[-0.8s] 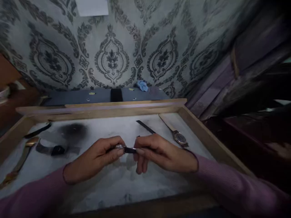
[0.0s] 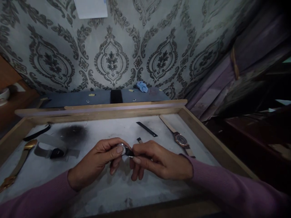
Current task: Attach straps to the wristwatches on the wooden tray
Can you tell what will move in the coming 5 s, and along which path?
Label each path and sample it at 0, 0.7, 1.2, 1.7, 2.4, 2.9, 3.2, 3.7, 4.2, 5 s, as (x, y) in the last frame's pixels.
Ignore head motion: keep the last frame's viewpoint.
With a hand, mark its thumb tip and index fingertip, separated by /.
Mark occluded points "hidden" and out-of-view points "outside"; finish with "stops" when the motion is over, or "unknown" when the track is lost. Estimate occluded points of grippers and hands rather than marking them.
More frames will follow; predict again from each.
small silver wristwatch with black strap: (122, 149) (119, 147) (120, 146) (118, 145) (119, 136) (123, 138) (123, 141) (128, 150) stops
thin silver metal blade: (130, 157) (130, 149) (132, 144) (132, 139) (126, 143) (122, 156) (132, 140) (130, 147) (130, 145) (126, 145)
left hand: (126, 146)/(133, 153) (123, 144)/(128, 151) (123, 150)/(128, 147) (125, 147)/(117, 163) (124, 140)/(122, 136) (125, 150)/(124, 135) (118, 151)/(125, 134) (124, 152)/(122, 160) (122, 155)/(121, 162) (124, 153)/(124, 158)
right hand: (132, 161)/(139, 168) (133, 152)/(131, 158) (133, 146)/(137, 156) (133, 140)/(138, 150) (129, 147)/(130, 155) (125, 158)/(127, 167) (134, 144)/(137, 153) (130, 151)/(132, 159) (131, 149)/(135, 157) (128, 150)/(127, 159)

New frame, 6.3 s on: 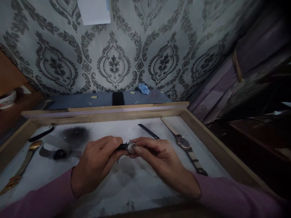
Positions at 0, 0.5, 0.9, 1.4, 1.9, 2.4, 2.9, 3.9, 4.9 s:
small silver wristwatch with black strap: (130, 148) (130, 143) (127, 143) (126, 143) (128, 140) (129, 140) (128, 140) (127, 140) (121, 139)
thin silver metal blade: (132, 142) (131, 139) (130, 140) (129, 139) (132, 133) (134, 133) (133, 134) (133, 136) (129, 142)
left hand: (124, 149)/(123, 150) (124, 145)/(121, 150) (121, 143)/(119, 148) (121, 143)/(120, 148) (121, 139)/(123, 143) (126, 143)/(125, 143) (129, 142)/(124, 146) (125, 145)/(126, 136) (126, 140)/(123, 152)
right hand: (133, 149)/(127, 152) (133, 145)/(125, 143) (131, 146)/(123, 142) (131, 144)/(126, 147) (133, 138)/(132, 142) (134, 138)/(131, 142) (132, 140)/(129, 143) (134, 142)/(129, 149) (131, 145)/(132, 157)

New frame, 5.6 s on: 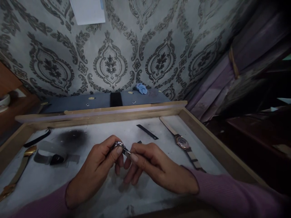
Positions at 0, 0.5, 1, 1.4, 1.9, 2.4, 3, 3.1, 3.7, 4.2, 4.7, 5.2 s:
right hand: (128, 157)/(128, 168) (127, 154)/(131, 165) (128, 152)/(130, 165) (128, 153)/(132, 166) (128, 154)/(131, 167) (128, 152)/(133, 166) (130, 152)/(142, 164) (130, 153)/(142, 164) (130, 152)/(138, 165) (130, 152)/(138, 165) (129, 150)/(137, 164) (130, 152)/(139, 167)

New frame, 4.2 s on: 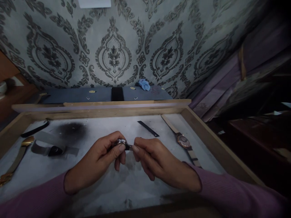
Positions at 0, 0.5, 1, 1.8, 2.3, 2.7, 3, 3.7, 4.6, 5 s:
small silver wristwatch with black strap: (121, 142) (121, 142) (122, 144) (122, 149) (123, 153) (122, 153) (122, 157) (111, 145) (108, 141) (108, 142)
thin silver metal blade: (130, 147) (131, 146) (131, 148) (129, 152) (129, 156) (130, 156) (130, 160) (132, 154) (132, 149) (131, 150)
left hand: (128, 144)/(127, 154) (127, 145)/(127, 154) (128, 145)/(128, 155) (128, 153)/(121, 163) (128, 157)/(122, 166) (130, 154)/(126, 165) (129, 158)/(124, 171) (121, 145)/(115, 157) (119, 140)/(111, 152) (118, 143)/(110, 154)
right hand: (132, 147)/(139, 161) (131, 146)/(139, 160) (132, 148)/(141, 163) (129, 150)/(141, 164) (132, 158)/(141, 168) (131, 158)/(135, 167) (129, 163)/(135, 172) (142, 164)/(143, 166) (148, 151)/(138, 140) (147, 150)/(137, 138)

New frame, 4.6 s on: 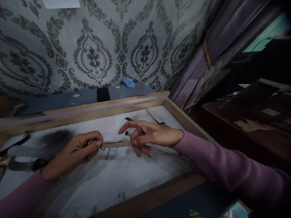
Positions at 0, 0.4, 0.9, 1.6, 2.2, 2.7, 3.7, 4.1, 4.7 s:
small silver wristwatch with black strap: (94, 142) (93, 143) (93, 144) (92, 145) (91, 148) (91, 152) (88, 147) (90, 149) hidden
left hand: (104, 139)/(98, 151) (103, 142)/(97, 154) (103, 143)/(96, 156) (102, 143)/(96, 155) (107, 153)/(103, 165) (103, 146)/(97, 160) (100, 143)/(93, 157) (100, 146)/(94, 160) (106, 153)/(98, 166)
right hand: (131, 143)/(122, 135) (130, 142)/(121, 134) (129, 144)/(119, 133) (129, 148)/(116, 133) (127, 148)/(116, 134) (124, 137)/(117, 130) (123, 140)/(126, 141) (123, 141)/(126, 142) (127, 149)/(124, 148)

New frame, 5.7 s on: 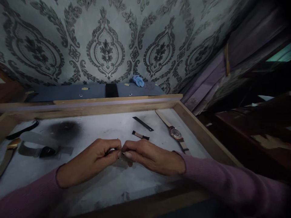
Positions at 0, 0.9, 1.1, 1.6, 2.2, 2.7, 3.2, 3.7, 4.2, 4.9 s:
small silver wristwatch with black strap: (112, 150) (116, 149) (117, 148) (117, 146) (118, 148) (118, 153) (119, 157) (119, 156) (118, 150) (120, 155)
thin silver metal blade: (123, 153) (126, 151) (128, 152) (130, 151) (129, 153) (129, 157) (129, 161) (128, 159) (126, 154) (128, 159)
left hand: (121, 152)/(120, 165) (125, 155)/(125, 157) (125, 152)/(122, 155) (124, 149)/(121, 157) (125, 151)/(122, 158) (124, 156)/(123, 166) (126, 162)/(117, 173) (123, 159)/(116, 169) (124, 153)/(119, 163) (123, 159)/(116, 170)
right hand: (124, 154)/(124, 162) (128, 149)/(129, 157) (130, 148)/(134, 158) (131, 147)/(139, 160) (130, 151)/(139, 162) (131, 155)/(138, 165) (129, 161)/(144, 168) (130, 160)/(141, 167) (127, 151)/(137, 162) (128, 160)/(138, 168)

